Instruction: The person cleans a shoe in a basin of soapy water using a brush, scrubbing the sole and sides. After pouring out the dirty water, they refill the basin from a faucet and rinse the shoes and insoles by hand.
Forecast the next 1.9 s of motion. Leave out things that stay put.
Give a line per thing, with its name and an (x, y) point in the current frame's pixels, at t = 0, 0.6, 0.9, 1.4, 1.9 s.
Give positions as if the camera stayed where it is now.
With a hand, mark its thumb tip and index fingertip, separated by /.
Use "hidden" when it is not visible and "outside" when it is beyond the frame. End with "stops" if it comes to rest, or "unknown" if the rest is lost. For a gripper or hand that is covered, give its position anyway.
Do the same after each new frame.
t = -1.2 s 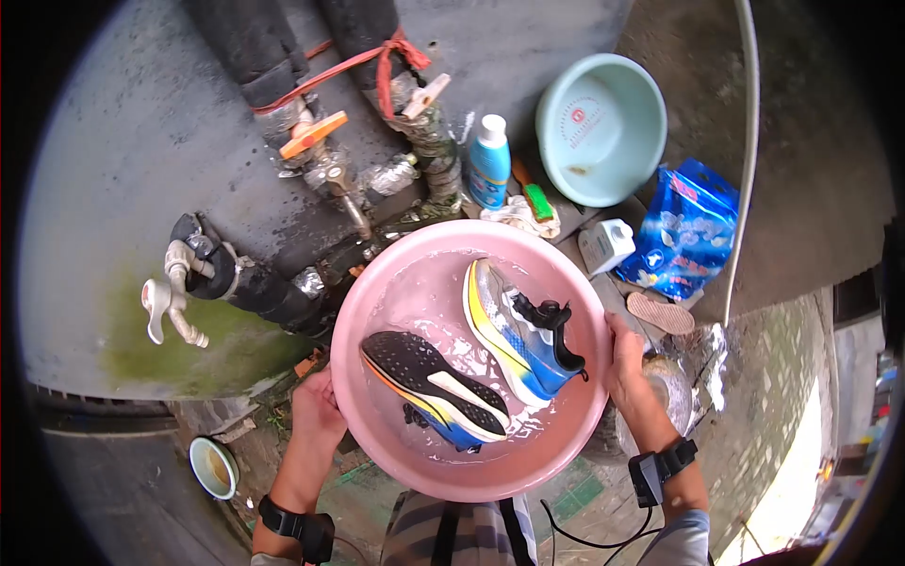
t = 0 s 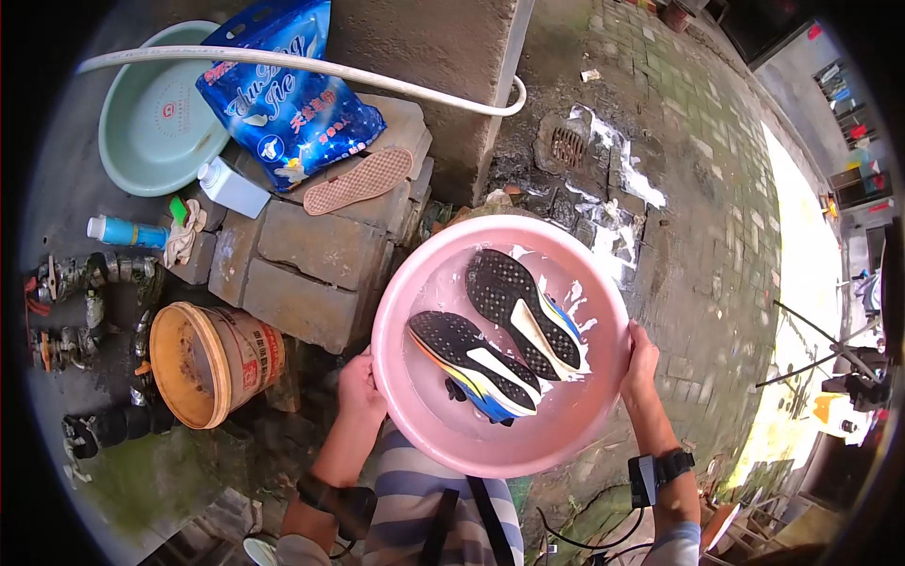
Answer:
pink plastic basin: (501, 345) (501, 290) (500, 281) stops
black-soled running shoe: (474, 364) (477, 293) (475, 284) (471, 280) (475, 293)
black-soled running shoe: (526, 314) (515, 259) (511, 254) (504, 249) (501, 259)
left hand: (370, 355)/(382, 339) (395, 266)/(405, 263) (394, 258)/(403, 255) (495, 309)/(484, 263) (488, 327)/(480, 279)
right hand: (633, 323)/(620, 329) (617, 295)/(607, 302) (615, 291)/(606, 299) (511, 291)/(515, 244) (521, 302)/(514, 247)

